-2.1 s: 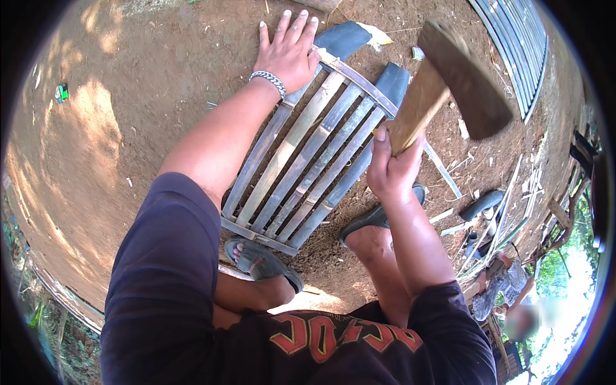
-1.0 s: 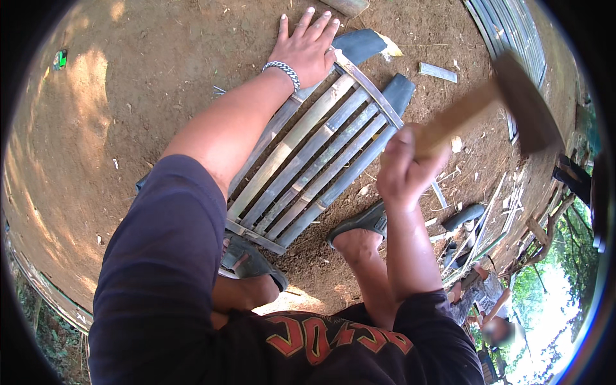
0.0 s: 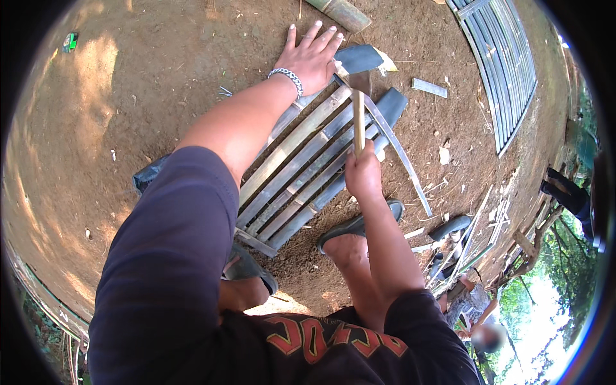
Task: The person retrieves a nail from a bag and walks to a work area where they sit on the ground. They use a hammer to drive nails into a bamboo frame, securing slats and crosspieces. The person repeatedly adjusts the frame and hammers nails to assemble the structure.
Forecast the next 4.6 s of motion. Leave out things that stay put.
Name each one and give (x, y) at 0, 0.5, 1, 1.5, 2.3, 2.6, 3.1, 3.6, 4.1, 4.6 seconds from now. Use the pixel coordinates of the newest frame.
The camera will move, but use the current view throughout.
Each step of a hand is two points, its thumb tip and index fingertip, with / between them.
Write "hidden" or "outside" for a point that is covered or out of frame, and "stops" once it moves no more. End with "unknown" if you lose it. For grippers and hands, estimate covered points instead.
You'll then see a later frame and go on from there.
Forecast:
wooden-handled hatchet: (359, 117) (405, 137) (365, 132) (392, 156) (408, 141) (409, 143) (397, 152) (391, 152) (386, 150) (385, 149)
left hand: (331, 61)/(337, 34) (199, 65)/(199, 49) (220, 93)/(221, 85) (221, 90)/(222, 84) (365, 106)/(361, 103) (369, 104)/(366, 100) (364, 101)/(362, 98) (365, 103)/(363, 99) (366, 105)/(364, 102) (366, 106)/(365, 104)
right hand: (357, 150)/(366, 143) (392, 178)/(397, 167) (363, 182)/(373, 169) (381, 199)/(390, 191) (383, 167)/(385, 163) (377, 164)/(379, 160) (363, 172)/(366, 169) (360, 178)/(365, 174) (356, 177)/(363, 172) (355, 176)/(362, 171)

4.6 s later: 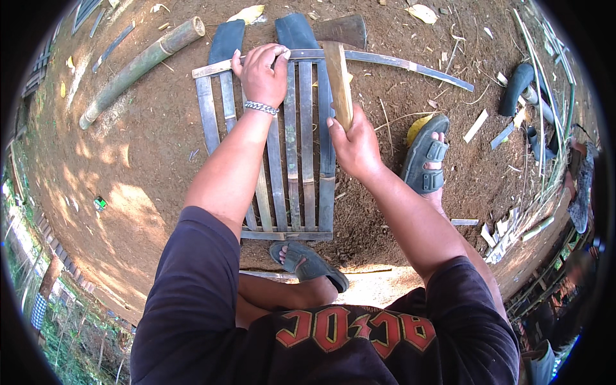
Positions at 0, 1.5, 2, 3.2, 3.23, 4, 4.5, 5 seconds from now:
wooden-handled hatchet: (338, 69) (319, 72) (323, 69) (346, 61) (352, 49) (321, 75) (350, 38) (313, 61)
left hand: (286, 54)/(285, 54) (290, 56)/(290, 55) (282, 71)/(266, 43) (286, 74)/(270, 44) (286, 75)/(270, 45) (282, 73)/(267, 42) (184, 193)/(180, 187) (193, 150)/(192, 147)
right hand: (331, 121)/(341, 107) (342, 115)/(345, 90) (341, 114)/(348, 88) (350, 109)/(362, 94) (352, 104)/(365, 90) (340, 113)/(347, 100) (348, 95)/(352, 83) (324, 116)/(328, 100)

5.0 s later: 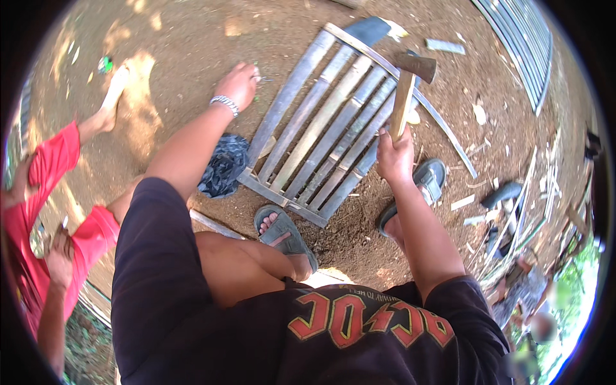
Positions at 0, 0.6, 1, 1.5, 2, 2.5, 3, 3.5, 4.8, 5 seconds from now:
wooden-handled hatchet: (405, 92) (460, 116) (454, 117) (447, 124) (437, 121) (435, 116) (433, 115) (419, 116) (435, 118) (418, 115)
left hand: (254, 78)/(254, 76) (256, 76)/(256, 72) (390, 96)/(392, 90) (403, 85)/(401, 81) (403, 84)/(401, 80) (403, 85)/(401, 82) (402, 86)/(402, 84) (402, 87)/(402, 85) (396, 96)/(401, 72) (392, 104)/(400, 71)
right hand: (385, 131)/(392, 123) (431, 130)/(435, 130) (424, 128)/(428, 127) (419, 131)/(422, 130) (410, 132)/(413, 131) (408, 133)/(413, 132) (407, 135)/(412, 135) (400, 142)/(411, 135) (411, 145)/(428, 132) (405, 147)/(420, 135)

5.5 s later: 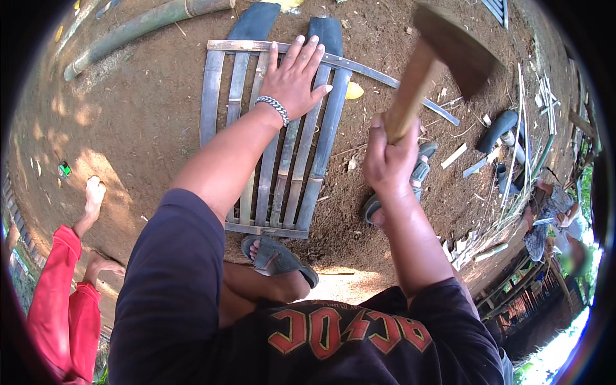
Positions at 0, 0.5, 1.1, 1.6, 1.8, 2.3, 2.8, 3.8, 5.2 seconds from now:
wooden-handled hatchet: (424, 73) (454, 118) (360, 108) (500, 85) (479, 127) hidden hidden hidden hidden
slatted bamboo frame with rubber flaps: (275, 144) (275, 144) (275, 144) (275, 144) (280, 130) (288, 137) (264, 164) outside hidden
left hand: (328, 85)/(322, 46) (332, 85)/(325, 47) (330, 82)/(323, 44) (246, 115)/(204, 112) (237, 147)/(204, 144) (223, 154)/(213, 162) (178, 206)/(188, 216) (180, 287)/(103, 266) unknown
right hand: (374, 124)/(390, 103) (371, 124)/(381, 111) (352, 149)/(361, 140) (512, 141)/(518, 122) (494, 167)/(499, 149) (443, 111)/(456, 85) (410, 86)/(401, 79) (571, 164)/(586, 144) unknown

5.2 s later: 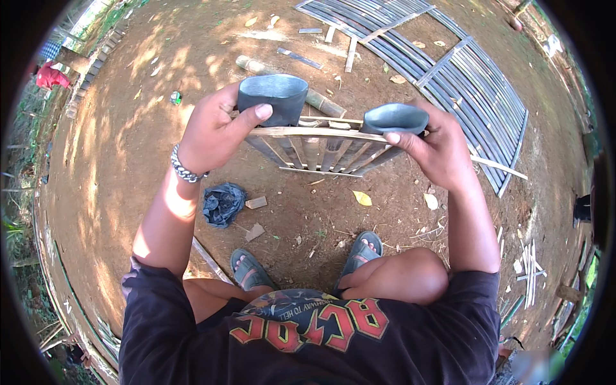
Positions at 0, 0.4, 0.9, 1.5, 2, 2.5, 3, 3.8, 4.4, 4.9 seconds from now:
slatted bamboo frame with rubber flaps: (322, 146) (325, 154) (334, 170) (306, 204) (317, 200) (323, 197) (323, 192) (310, 193) (312, 188) (330, 144)
left hand: (267, 102)/(275, 94) (269, 80)/(277, 97) (256, 168)/(259, 156) (253, 234)/(254, 242) (245, 229)/(247, 234) (242, 225)/(242, 232) (233, 203)/(226, 187) (246, 206)/(239, 190) (244, 195)/(228, 167) (253, 118)/(241, 90)
right hand: (388, 130)/(395, 122) (391, 96)/(391, 110) (401, 140)/(406, 145) (396, 249)/(403, 232) (402, 264)/(381, 253) (402, 252)/(411, 216) (398, 231)/(408, 209) (403, 228)/(414, 210) (420, 232)/(422, 204) (434, 165)/(449, 165)

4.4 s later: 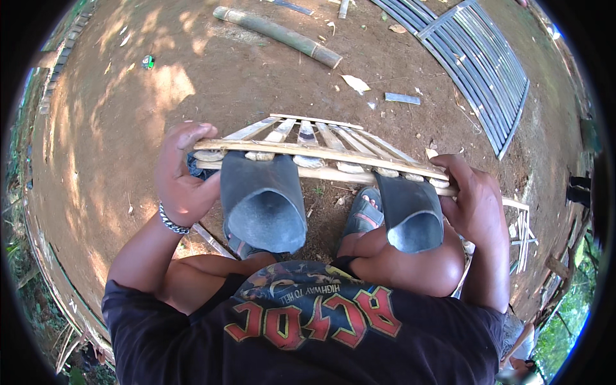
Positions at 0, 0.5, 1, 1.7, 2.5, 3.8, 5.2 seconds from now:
slatted bamboo frame with rubber flaps: (313, 146) (336, 95) (418, 27) (439, 40) (445, 52) (433, 63) (355, 120)
loose bamboo strip: (216, 244) (216, 244) (216, 244) (216, 244) (181, 242) (294, 118) (301, 150)
left hand: (231, 162)/(209, 130) (236, 67)/(220, 34) unknown
right hand: (437, 197)/(441, 166) (457, 125)/(471, 126) (503, 82)/(513, 71) (506, 85)/(515, 94) (519, 74)/(529, 77) (512, 122)/(512, 138) (349, 197)/(355, 191)

